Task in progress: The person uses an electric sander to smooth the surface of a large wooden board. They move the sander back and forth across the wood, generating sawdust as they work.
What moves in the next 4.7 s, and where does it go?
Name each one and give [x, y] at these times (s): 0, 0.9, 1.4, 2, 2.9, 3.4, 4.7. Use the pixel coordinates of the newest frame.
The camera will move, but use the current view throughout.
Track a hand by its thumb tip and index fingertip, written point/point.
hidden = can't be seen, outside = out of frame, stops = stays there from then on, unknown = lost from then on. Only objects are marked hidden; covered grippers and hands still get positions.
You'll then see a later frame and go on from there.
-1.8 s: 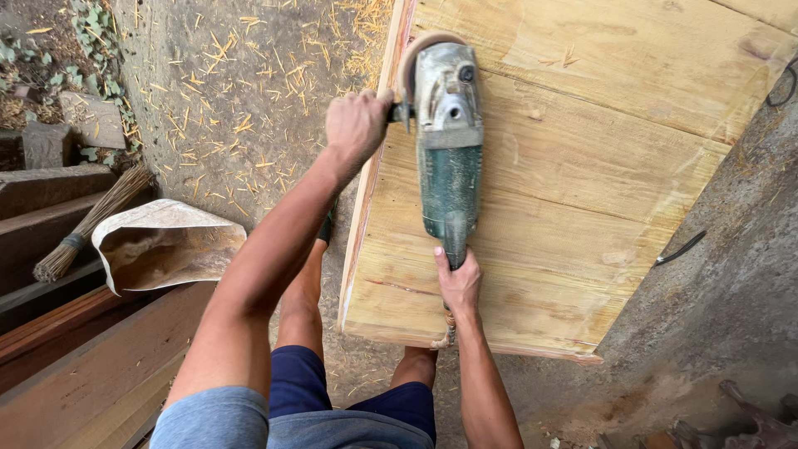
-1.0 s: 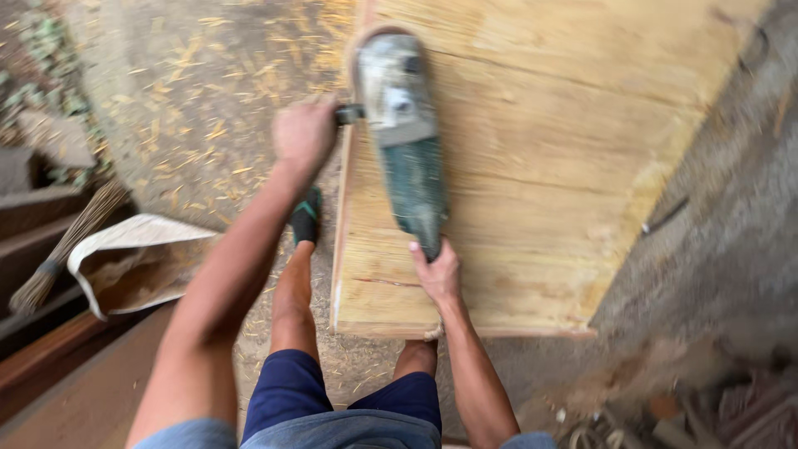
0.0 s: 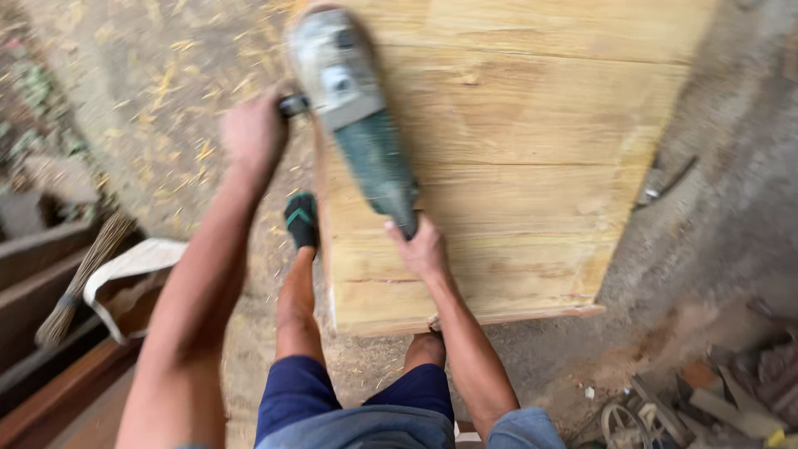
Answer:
green and silver electric sander: [355, 118] [535, 150] [465, 111] [581, 148] [554, 122] [594, 135] [517, 133]
left hand: [279, 105]/[279, 104] [481, 100]/[474, 102] [399, 78]/[390, 83] [531, 95]/[526, 99] [494, 81]/[483, 83] [535, 98]/[526, 98] [463, 108]/[453, 108]
right hand: [390, 225]/[406, 229] [500, 238]/[500, 253] [474, 220]/[483, 224] [534, 237]/[532, 253] [532, 226]/[536, 229] [571, 231]/[571, 229] [520, 234]/[524, 235]

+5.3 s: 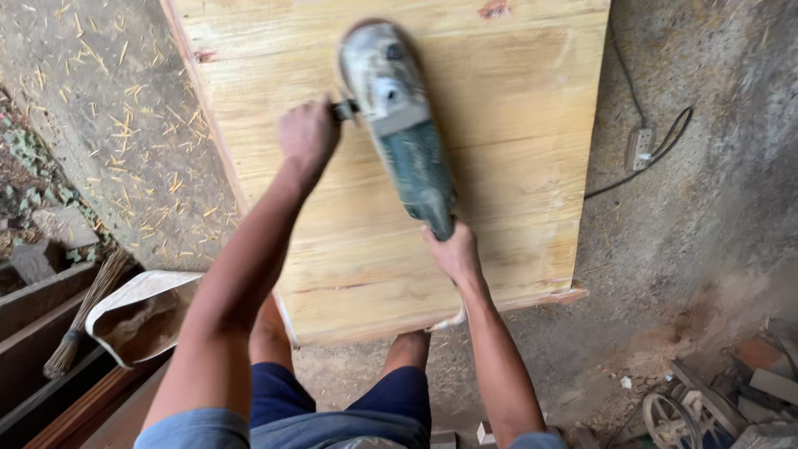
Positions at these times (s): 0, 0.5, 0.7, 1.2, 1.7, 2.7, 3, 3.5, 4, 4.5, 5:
green and silver electric sander: [403, 125] [472, 133] [402, 127] [294, 151] [366, 136] [446, 142] [321, 146] [443, 133] [495, 159] [346, 161] [399, 182]
left hand: [333, 111]/[327, 112] [409, 102]/[406, 104] [332, 107]/[331, 112] [242, 152]/[236, 159] [300, 127]/[298, 135] [381, 110]/[384, 101] [260, 136]/[252, 140] [377, 113]/[371, 116] [437, 126]/[436, 121] [286, 158]/[282, 169] [334, 175]/[333, 180]
right hand: [424, 228]/[434, 229] [461, 234]/[465, 248] [418, 230]/[430, 244] [357, 238]/[372, 235] [388, 235]/[403, 240] [436, 243]/[438, 252] [356, 244]/[367, 245] [451, 242]/[459, 241] [480, 259]/[483, 274] [387, 253]/[399, 251] [424, 276]/[438, 283]

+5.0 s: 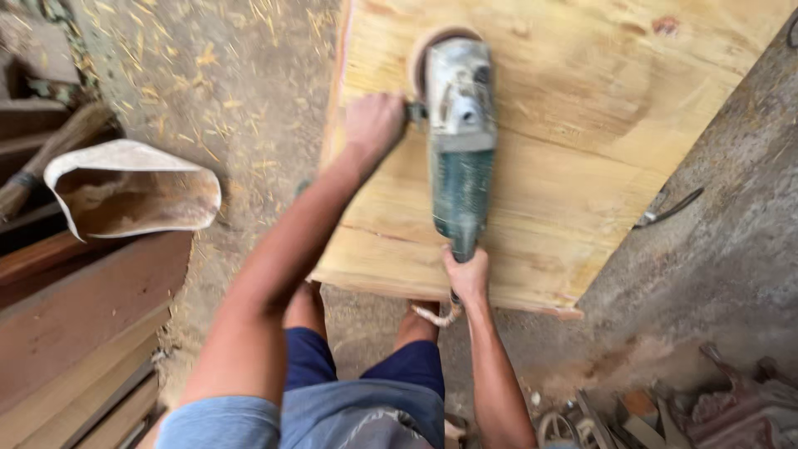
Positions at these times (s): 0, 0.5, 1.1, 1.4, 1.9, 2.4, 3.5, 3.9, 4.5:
green and silver electric sander: [461, 147] [389, 123] [460, 157] [379, 146] [451, 183] [382, 171] [386, 185] [392, 191] [359, 192]
left hand: [399, 110]/[394, 114] [324, 99]/[312, 105] [404, 114]/[401, 115] [320, 128]/[314, 129] [389, 155]/[387, 155] [334, 150]/[318, 153] [325, 167]/[322, 169] [335, 173]/[328, 176] [308, 181]/[299, 181]
right hand: [444, 247]/[452, 257] [411, 234]/[420, 228] [442, 252]/[449, 261] [394, 251]/[405, 245] [437, 279]/[444, 281] [412, 269]/[424, 261] [403, 271]/[414, 267] [409, 274]/[418, 267] [401, 285]/[411, 277]

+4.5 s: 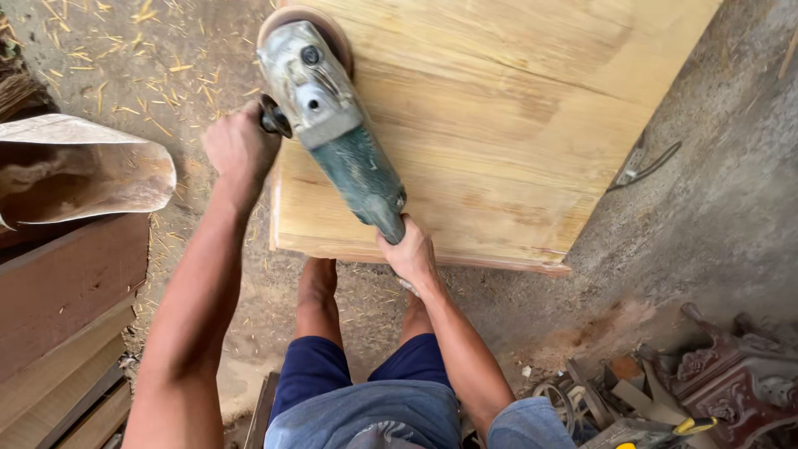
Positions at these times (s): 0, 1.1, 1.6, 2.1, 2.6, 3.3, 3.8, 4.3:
green and silver electric sander: [333, 128] [414, 148] [361, 132] [516, 203] [398, 168] [445, 214] [540, 227] [398, 171]
left hand: [276, 113]/[265, 114] [358, 121]/[354, 121] [299, 112]/[295, 110] [475, 162]/[473, 161] [340, 148]/[334, 150] [397, 187]/[394, 188] [510, 188]/[504, 189] [339, 147]/[339, 148]
right hand: [380, 235]/[392, 229] [415, 239]/[423, 236] [388, 239]/[397, 236] [485, 277]/[485, 283] [411, 251]/[420, 244] [450, 292]/[457, 285] [494, 293]/[494, 295] [402, 255]/[413, 250]

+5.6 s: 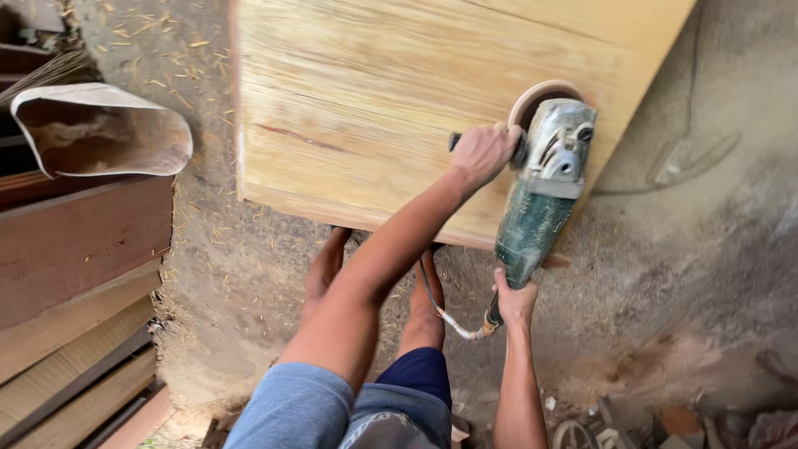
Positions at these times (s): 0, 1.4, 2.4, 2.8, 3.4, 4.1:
green and silver electric sander: [546, 187] [529, 191] [444, 185] [554, 239] [371, 127] [537, 214]
left hand: [507, 134]/[504, 133] [484, 149]/[479, 149] [398, 167]/[395, 168] [520, 189]/[518, 187] [328, 107]/[315, 119] [492, 181]/[487, 182]
right hand: [496, 264]/[497, 269] [498, 275]/[500, 275] [462, 276]/[472, 271] [516, 308]/[520, 308] [423, 236]/[440, 223] [517, 297]/[522, 295]

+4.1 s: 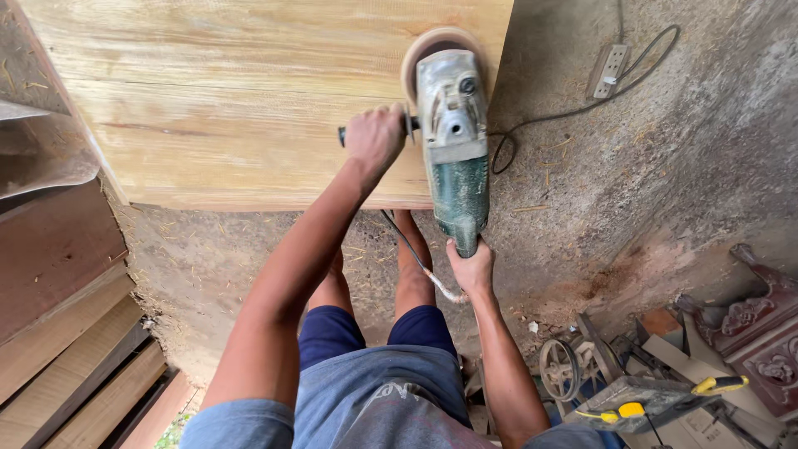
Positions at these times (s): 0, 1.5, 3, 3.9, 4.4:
green and silver electric sander: [454, 150] [397, 161] [378, 143] [372, 119] [214, 83]
left hand: [397, 122]/[393, 124] [353, 143]/[340, 146] [336, 127]/[327, 129] [313, 106]/[311, 109] [162, 73]/[156, 84]
right hand: [450, 245]/[457, 242] [427, 252]/[438, 244] [418, 234]/[428, 229] [403, 215]/[414, 210] [299, 188]/[317, 179]

